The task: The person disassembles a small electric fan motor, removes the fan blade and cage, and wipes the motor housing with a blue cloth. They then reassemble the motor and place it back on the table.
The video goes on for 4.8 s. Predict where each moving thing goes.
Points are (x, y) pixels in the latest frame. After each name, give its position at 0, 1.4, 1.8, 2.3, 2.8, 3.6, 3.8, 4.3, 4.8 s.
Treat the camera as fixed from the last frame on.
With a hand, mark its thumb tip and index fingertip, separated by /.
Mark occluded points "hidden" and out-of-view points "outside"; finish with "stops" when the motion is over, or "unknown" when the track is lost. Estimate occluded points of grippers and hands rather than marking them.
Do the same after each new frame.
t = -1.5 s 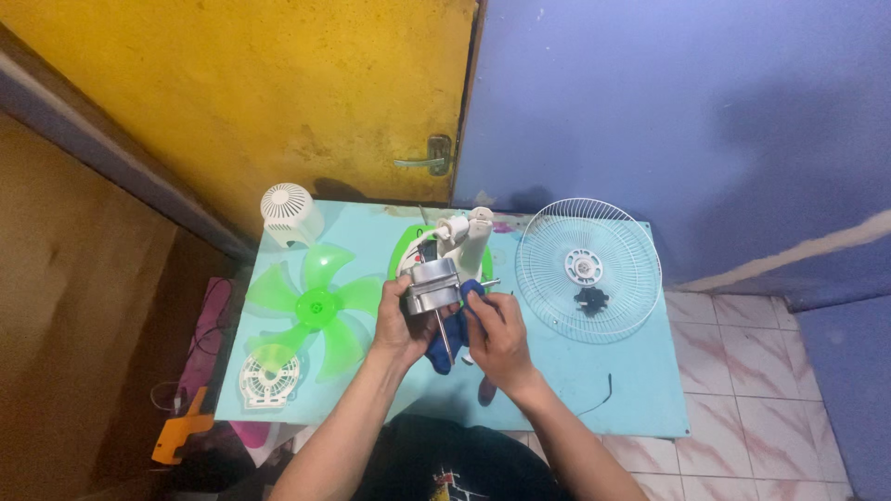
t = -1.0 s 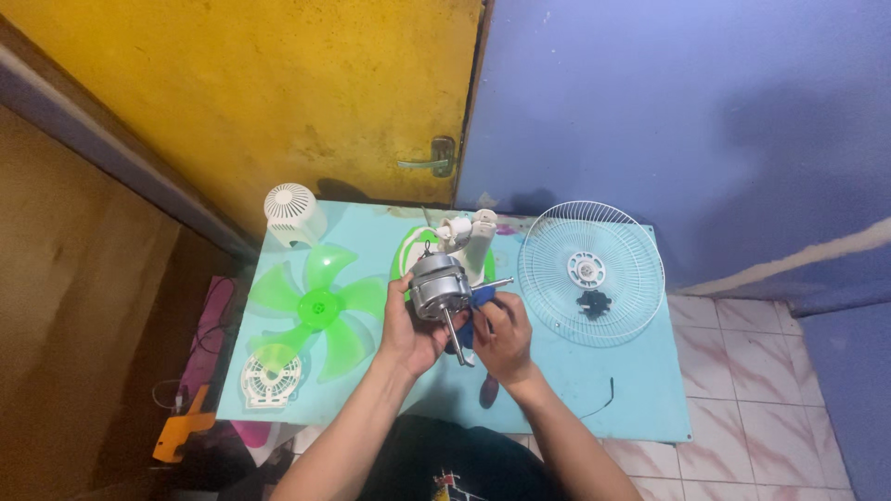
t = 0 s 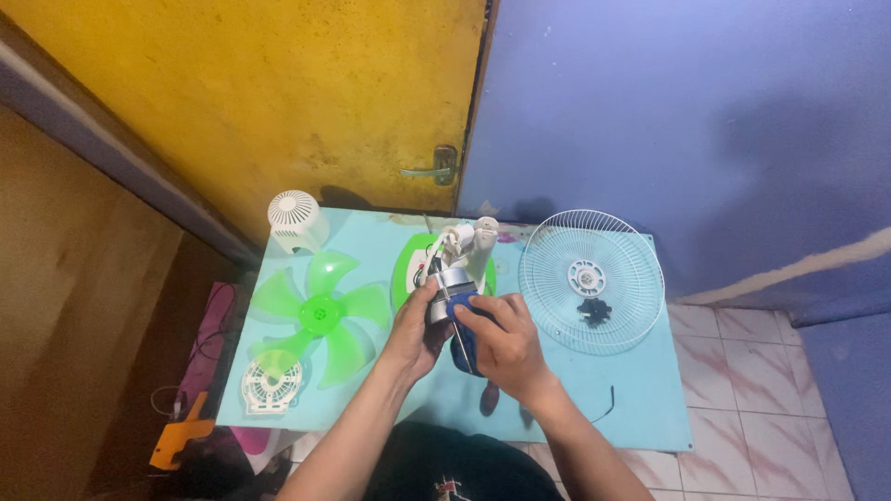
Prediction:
blue cloth: (465, 328) (475, 338) (476, 339) (485, 332) (499, 350) (503, 359) (533, 332) (537, 334) (463, 302)
left hand: (431, 280)/(449, 279) (443, 294)/(448, 280) (448, 292)/(463, 279) (438, 279)/(462, 272) (438, 268)/(459, 265) (427, 268)/(447, 266) (420, 271)/(440, 268) (421, 272)/(440, 268) (431, 273)/(447, 279)
right hand: (483, 325)/(465, 307) (497, 302)/(497, 288) (498, 303)/(496, 289) (501, 295)/(497, 281) (485, 342)/(495, 341) (521, 292)/(522, 296) (548, 268)/(552, 265) (540, 279)/(544, 281) (470, 315)/(468, 296)

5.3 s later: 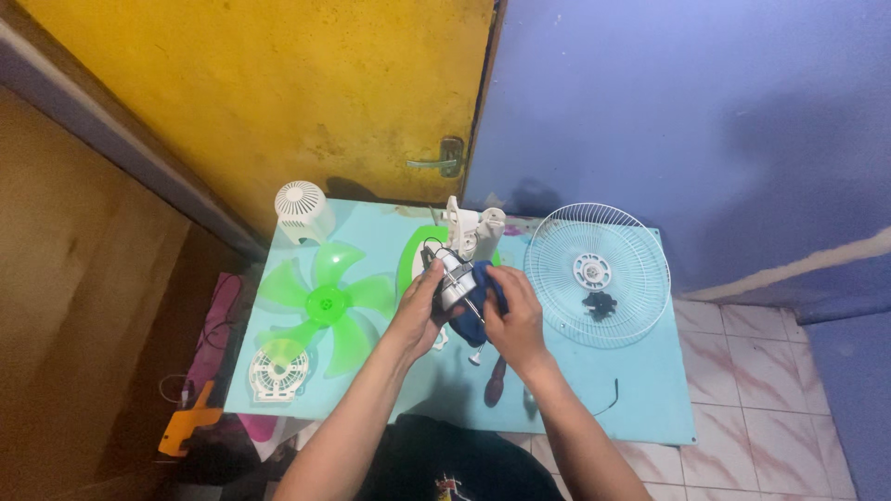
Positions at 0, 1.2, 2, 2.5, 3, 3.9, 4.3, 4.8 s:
blue cloth: (476, 306) (467, 313) (471, 303) (474, 263) (489, 298) (471, 306) (455, 324) (479, 283)
left hand: (435, 262)/(455, 268) (423, 245)/(471, 256) (434, 259)/(443, 259) (433, 258)/(449, 253) (413, 248)/(444, 256) (422, 247)/(453, 255) stops
right hand: (489, 295)/(486, 275) (470, 314)/(469, 295) (485, 301)/(487, 277) (469, 299)/(474, 263) (509, 298)/(500, 272) (485, 305)/(474, 283) (473, 316)/(458, 293) (494, 287)/(481, 264)

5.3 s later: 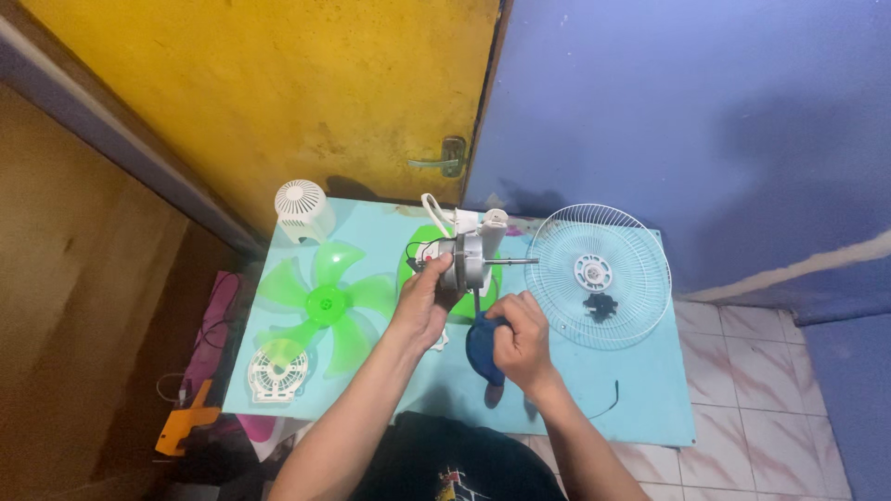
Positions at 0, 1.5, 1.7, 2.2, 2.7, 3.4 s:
silver fan motor: (465, 263) (491, 266) (488, 266) (487, 263) (483, 260) (468, 261)
blue cloth: (484, 347) (496, 338) (496, 338) (492, 345) (491, 361) (527, 363)
left hand: (445, 255)/(459, 257) (494, 273)/(489, 270) (491, 269)/(491, 267) (488, 267)/(484, 260) (486, 266)/(483, 263) (464, 262)/(452, 259)
right hand: (502, 319)/(492, 315) (510, 289)/(513, 291) (507, 291)/(511, 289) (504, 302)/(507, 276) (493, 308)/(504, 277) (526, 308)/(528, 301)

